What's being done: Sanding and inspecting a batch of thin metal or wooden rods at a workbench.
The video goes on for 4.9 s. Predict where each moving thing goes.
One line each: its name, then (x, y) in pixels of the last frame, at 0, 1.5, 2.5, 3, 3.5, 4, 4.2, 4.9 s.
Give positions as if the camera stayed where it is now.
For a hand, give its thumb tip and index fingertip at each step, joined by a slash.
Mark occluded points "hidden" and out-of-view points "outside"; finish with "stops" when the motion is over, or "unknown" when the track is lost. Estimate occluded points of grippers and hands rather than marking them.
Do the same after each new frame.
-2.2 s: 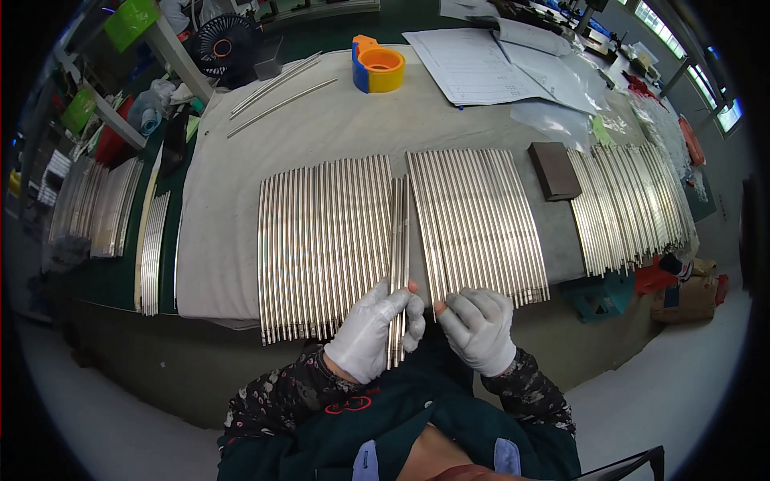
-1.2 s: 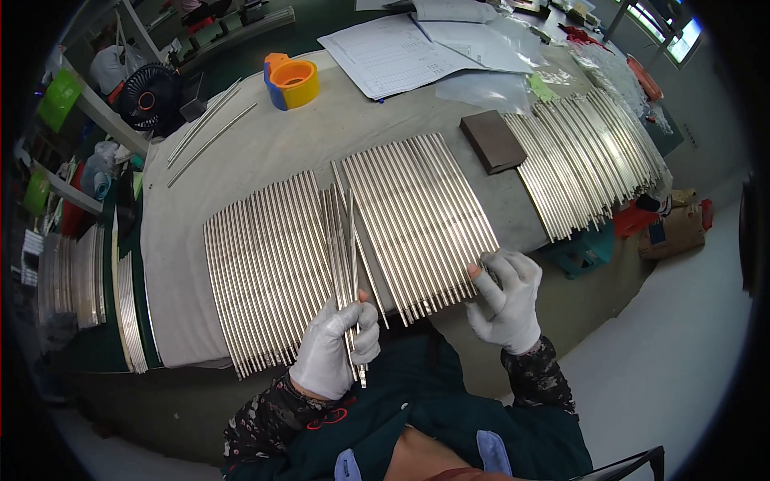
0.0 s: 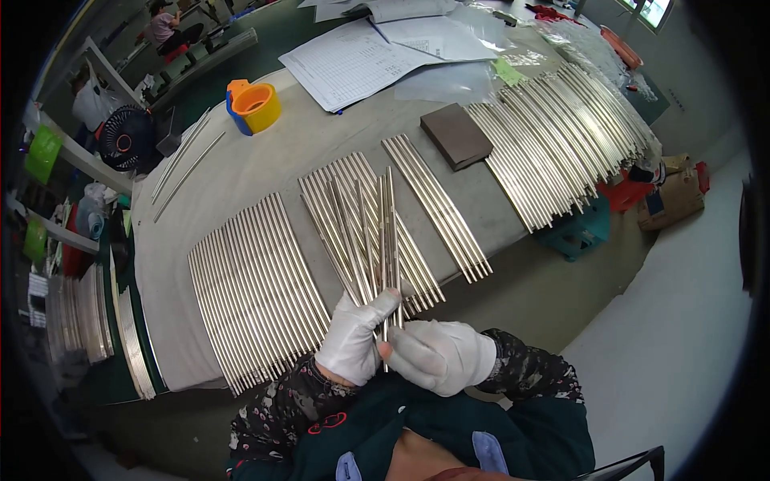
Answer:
bundle of thin metal rods: (368, 262) (364, 273) (339, 286) (206, 360) (223, 353) (198, 358) (203, 357) (234, 345)
left hand: (388, 286)/(393, 274) (389, 293)/(392, 289) (367, 330)/(388, 315) (222, 386)/(239, 373) (233, 379)/(264, 367) (221, 388)/(236, 367) (221, 384)/(238, 363) (248, 371)/(270, 359)
right hand: (405, 362)/(378, 344) (468, 261)/(482, 275) (406, 378)/(418, 382) (308, 370)/(294, 359) (292, 391)/(272, 399) (293, 377)/(273, 370) (312, 355)/(299, 350) (287, 411)/(268, 403)

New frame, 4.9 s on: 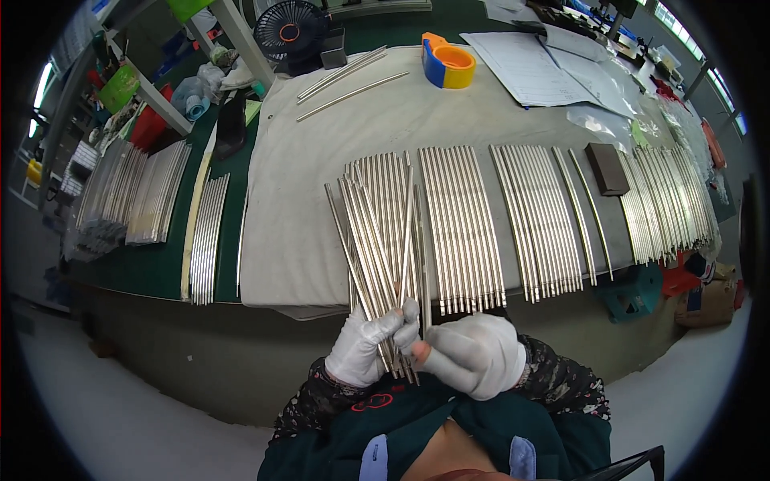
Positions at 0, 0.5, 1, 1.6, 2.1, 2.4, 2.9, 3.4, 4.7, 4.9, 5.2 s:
bundle of thin metal rods: (380, 274) (346, 259) (228, 196) (186, 163) (290, 152) (258, 164) (255, 187) (247, 199) (231, 228) stops
left hand: (397, 305)/(408, 301) (365, 311)/(383, 288) (277, 214)/(267, 189) (234, 167)/(231, 160) (312, 212)/(297, 190) (300, 204)/(282, 197) (304, 222)/(296, 222) (261, 235)/(242, 226) (243, 251)/(211, 242) (255, 247)/(212, 240) (259, 248)/(214, 240)
right hand: (419, 360)/(414, 346) (405, 388)/(389, 383) (460, 334)/(460, 333) (454, 332)/(453, 330) (460, 329)/(458, 331) (463, 327)/(463, 331) (463, 329)/(460, 331) (487, 321)/(480, 319) (493, 318)/(484, 316) stops

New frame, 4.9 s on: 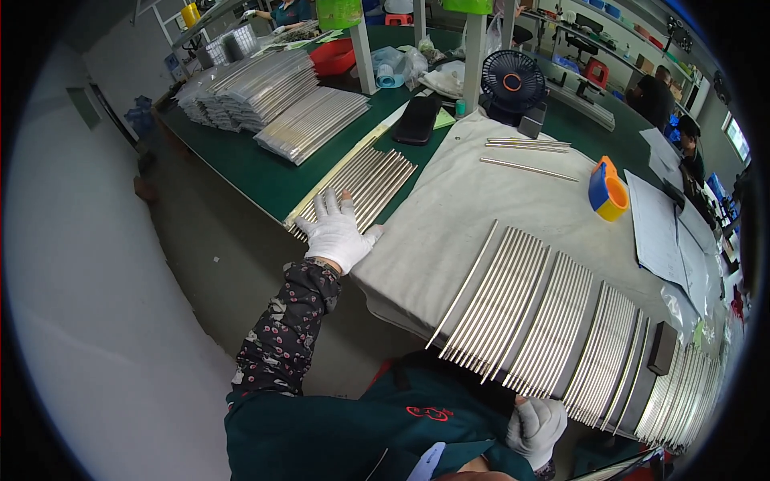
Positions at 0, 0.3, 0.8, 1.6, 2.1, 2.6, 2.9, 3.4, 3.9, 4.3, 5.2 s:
row of thin metal rods: (529, 313) (529, 313) (529, 313) (529, 313) (529, 313) (529, 313) (529, 313) (519, 314) (510, 312) (508, 310) (517, 300)
row of thin metal rods: (608, 355) (608, 355) (608, 355) (608, 355) (608, 355) (608, 355) (610, 344) stops
left hand: (375, 229)/(339, 195) (378, 232)/(341, 196) (392, 238)/(366, 197) (450, 273)/(438, 231) (452, 275)/(441, 233) (456, 275)/(444, 235) (457, 274)/(445, 234) (519, 313)/(538, 269) (505, 310)/(527, 271) (507, 307)/(534, 260) (484, 307)/(519, 269)
right hand: (520, 409)/(520, 402) (521, 409)/(519, 403) (554, 467)/(583, 454) (561, 463)/(601, 434) (564, 428)/(606, 386) (575, 374)/(611, 314) (544, 351)/(556, 297) (538, 350)/(549, 299) (520, 341)/(528, 285) (520, 339)/(527, 284) (506, 336)/(518, 283)

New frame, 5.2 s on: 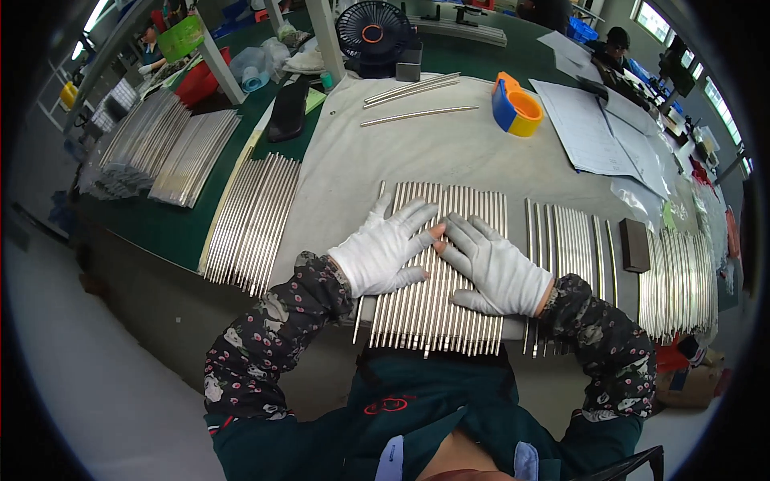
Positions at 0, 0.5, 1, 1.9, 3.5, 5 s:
row of thin metal rods: (565, 271) (565, 271) (565, 271) (565, 271) (580, 281) (553, 267)
left hand: (418, 276)/(439, 224) (408, 276)/(431, 222) (429, 314)/(435, 248) (396, 360)/(409, 295) (398, 353)/(411, 291) (414, 380)/(449, 313)
right hand: (451, 299)/(442, 241) (440, 303)/(430, 243) (454, 333)/(455, 269) (425, 369)/(425, 307) (594, 319)/(617, 289) (519, 352)/(545, 284)

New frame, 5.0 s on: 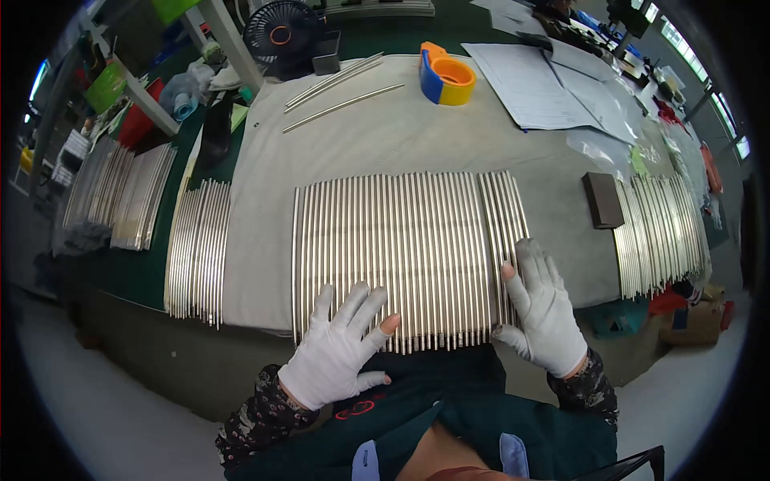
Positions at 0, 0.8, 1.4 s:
left hand: (386, 382)/(404, 312) (450, 365)/(465, 302) (456, 360)/(469, 298)
right hand: (490, 340)/(507, 265) (481, 366)/(482, 298) (472, 361)/(481, 294)

